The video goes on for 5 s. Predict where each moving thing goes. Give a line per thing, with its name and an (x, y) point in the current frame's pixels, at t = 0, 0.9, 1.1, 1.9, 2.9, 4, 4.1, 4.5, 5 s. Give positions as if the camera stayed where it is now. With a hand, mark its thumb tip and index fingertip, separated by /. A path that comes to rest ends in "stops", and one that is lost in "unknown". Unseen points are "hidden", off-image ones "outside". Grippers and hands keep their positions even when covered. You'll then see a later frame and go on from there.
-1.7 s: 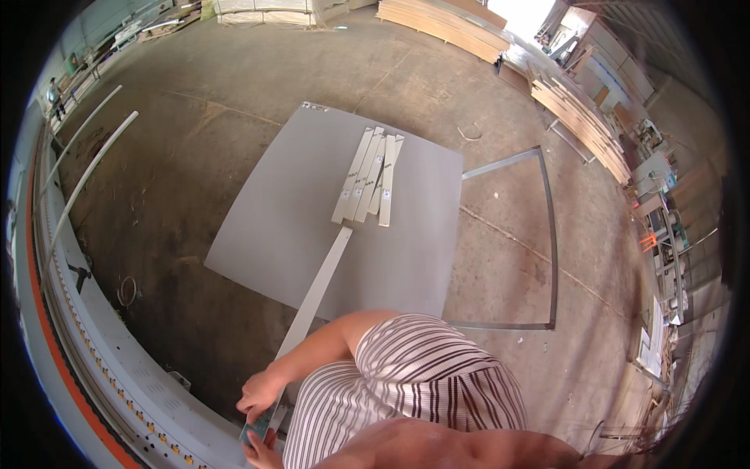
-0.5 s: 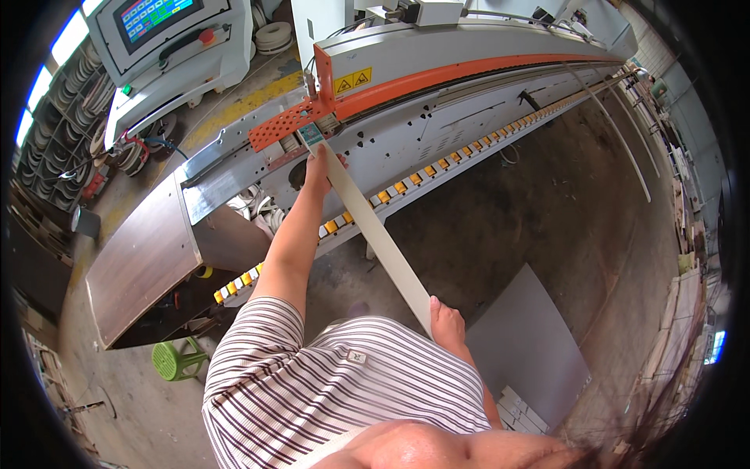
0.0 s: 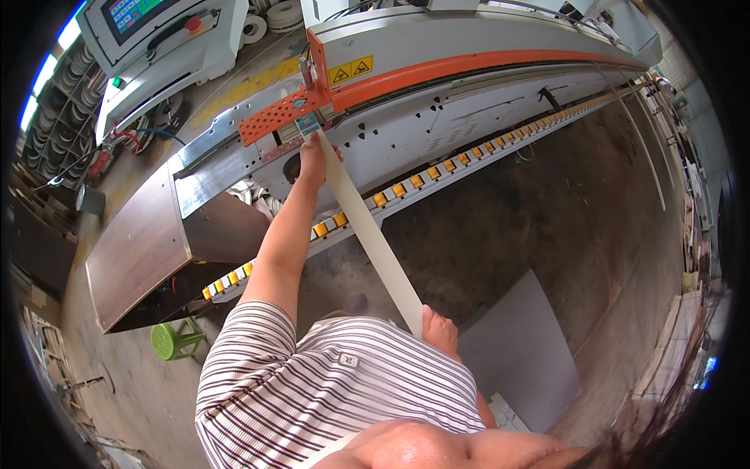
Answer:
long cream board strip: (368, 232) (423, 224) (446, 232) (629, 131) stops
short cream board strip: (492, 436) (492, 436) (492, 436) (492, 436) (492, 436) (466, 394) (467, 393) (467, 380) (455, 332)
short cream board strip: (487, 439) (487, 439) (487, 439) (487, 439) (480, 443) (457, 394) (457, 390) (452, 381) (438, 355)
short cream board strip: (501, 433) (501, 433) (501, 433) (501, 433) (501, 433) (457, 377) (453, 373) (445, 362) (445, 362)
short cream board strip: (508, 429) (508, 429) (508, 429) (508, 429) (508, 429) (470, 373) (467, 369) (459, 357) (459, 357)
short cream board strip: (512, 421) (512, 421) (512, 421) (512, 421) (512, 421) (476, 364) (473, 359) (465, 347) (465, 347)
left hand: (313, 132)/(326, 136) (354, 108)/(364, 118) (365, 118)/(358, 131) (362, 199)/(368, 171) (468, 362)/(473, 361) (443, 321)/(454, 317) (442, 316)/(452, 313) (373, 313)/(372, 310) (410, 336)/(408, 337)
right hand: (426, 307)/(425, 318) (465, 273)/(463, 285) (493, 260)/(494, 253) (397, 435)/(395, 435) (463, 424)/(459, 433) (428, 356)/(415, 358) (427, 360)/(419, 364) (441, 378)/(446, 375) (415, 378)/(427, 363)

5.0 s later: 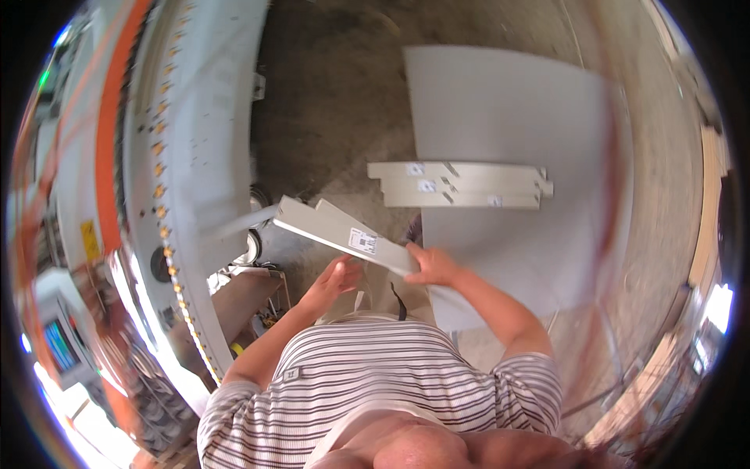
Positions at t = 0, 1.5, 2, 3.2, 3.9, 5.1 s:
short cream board strip: (352, 223) (167, 288) (169, 272) hidden hidden hidden
short cream board strip: (381, 251) (183, 281) (179, 265) (186, 277) (175, 281) (174, 227)
left hand: (337, 266)/(349, 260) (144, 255)/(150, 246) (140, 248)/(148, 240) (156, 253)/(163, 248) (145, 252)/(155, 244) (137, 217)/(145, 209)
right hand: (408, 279)/(410, 249) (255, 293)/(248, 259) (252, 281)/(242, 252) (268, 281)/(266, 250) (237, 288)/(234, 262) (207, 233)/(199, 214)

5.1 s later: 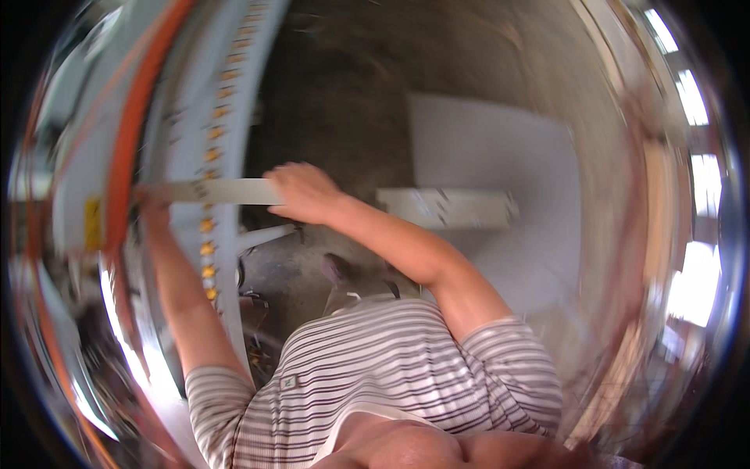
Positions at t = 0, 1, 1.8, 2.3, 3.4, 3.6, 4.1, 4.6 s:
short cream board strip: (234, 191) outside stops
short cream board strip: (445, 219) (454, 218) (453, 216) (244, 290) (183, 310) (179, 305) (187, 233) (121, 284)
short cream board strip: (445, 208) (455, 208) (442, 182) (397, 228) (299, 282) (294, 275) (328, 219) (262, 245)
left hand: (146, 180)/(156, 174) (207, 219)/(176, 216) (389, 255)/(384, 207) (189, 227)/(200, 220) (146, 249)/(156, 239) (145, 247)/(156, 238) (149, 189)/(162, 184) (345, 239)/(324, 201)
right hand: (284, 204)/(282, 182) (399, 222)/(395, 210) (399, 234)/(433, 170) (378, 222)/(376, 200) (298, 271)/(295, 250) (299, 268)/(295, 246) (307, 213)/(304, 190) (255, 256)/(253, 209)

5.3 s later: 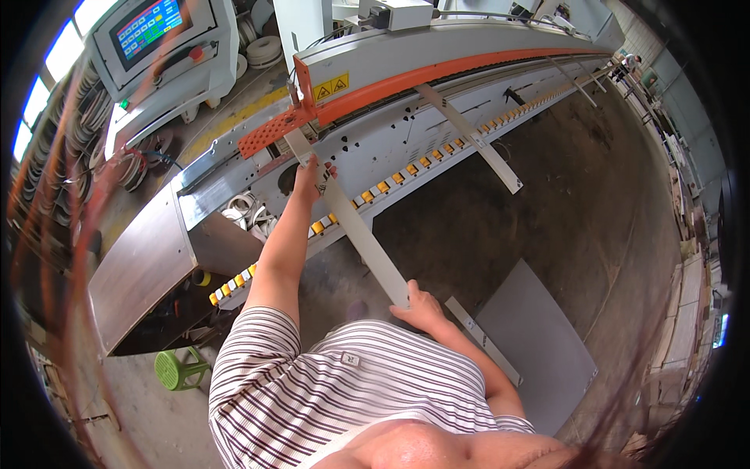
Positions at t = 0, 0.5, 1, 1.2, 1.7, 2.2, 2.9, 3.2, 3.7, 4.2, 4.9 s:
short cream board strip: (355, 229) (351, 221) (380, 210) (399, 211) (556, 102) stops
short cream board strip: (484, 340) (484, 340) (484, 340) (484, 340) (484, 340) (491, 342) (510, 298) (389, 259) (352, 211) (377, 170) (556, 370)
left hand: (313, 155)/(317, 160) (304, 149)/(312, 154) (330, 133)/(335, 142) (336, 126)/(342, 134) (377, 185)/(365, 166) (373, 188)/(361, 168) (411, 253)/(415, 237) (340, 188)/(339, 189) (309, 152)/(317, 158) (314, 144)/(323, 153) (376, 191)/(364, 177)
right hand: (394, 309)/(411, 291) (391, 292)/(405, 276) (420, 273)/(432, 257) (429, 259)/(440, 247) (444, 331)/(452, 329) (436, 329)/(443, 320) (400, 256)/(422, 227) (418, 314)/(432, 299) (384, 288)/(401, 273) (399, 278)/(412, 263) (464, 301)/(477, 292)

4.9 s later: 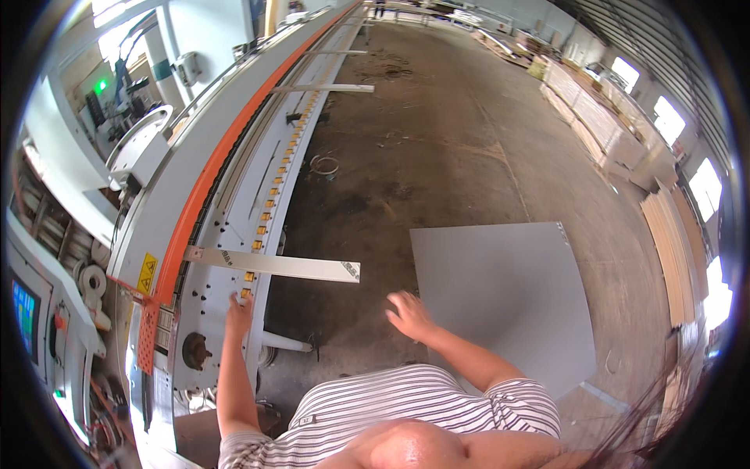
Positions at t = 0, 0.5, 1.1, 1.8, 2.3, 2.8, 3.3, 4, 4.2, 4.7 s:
flat cart with grey top and metal handle: (506, 303) (506, 303) (506, 303) (524, 350) (510, 338) (510, 317) (525, 284) (551, 213) (547, 189) (538, 143)
left hand: (250, 298)/(234, 294) (251, 316)/(233, 305) (282, 340)/(264, 323) (359, 365)/(357, 360) (384, 408)/(380, 407) (428, 433)/(442, 419) (407, 368)/(426, 353) (434, 265)/(441, 250) (452, 235)/(460, 221) (480, 177)/(486, 167)
right hand: (390, 313)/(392, 297) (433, 395)/(438, 394) (555, 434)/(566, 435) outside outside (457, 431)/(448, 433) (523, 374)/(522, 382) (534, 279)/(535, 285) (539, 250)/(541, 257) (545, 193)/(547, 199)

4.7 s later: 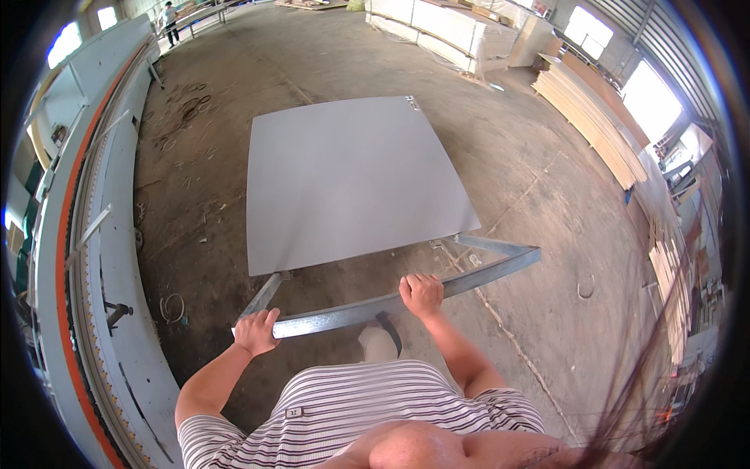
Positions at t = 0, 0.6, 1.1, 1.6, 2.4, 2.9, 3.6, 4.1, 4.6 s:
flat cart with grey top and metal handle: (352, 178) (340, 100) (327, 64) (320, 44) (302, 27) (287, 25) (273, 15) (265, 13) (256, 12)
left hand: (278, 335)/(276, 313) (297, 189)/(295, 172) (308, 115)/(307, 107) (306, 75)/(304, 69) (283, 44)/(282, 41) (262, 39)/(261, 35) (259, 25)/(257, 23) (256, 20)/(254, 19) (249, 18)/(247, 17)
right hand: (404, 280)/(411, 288) (390, 139)/(397, 146) (378, 85)/(382, 90) (358, 52)/(361, 55) (323, 28)/(325, 30) (296, 19)/(299, 21) (285, 11)/(288, 12) (279, 8)/(281, 9) (268, 7)/(271, 8)

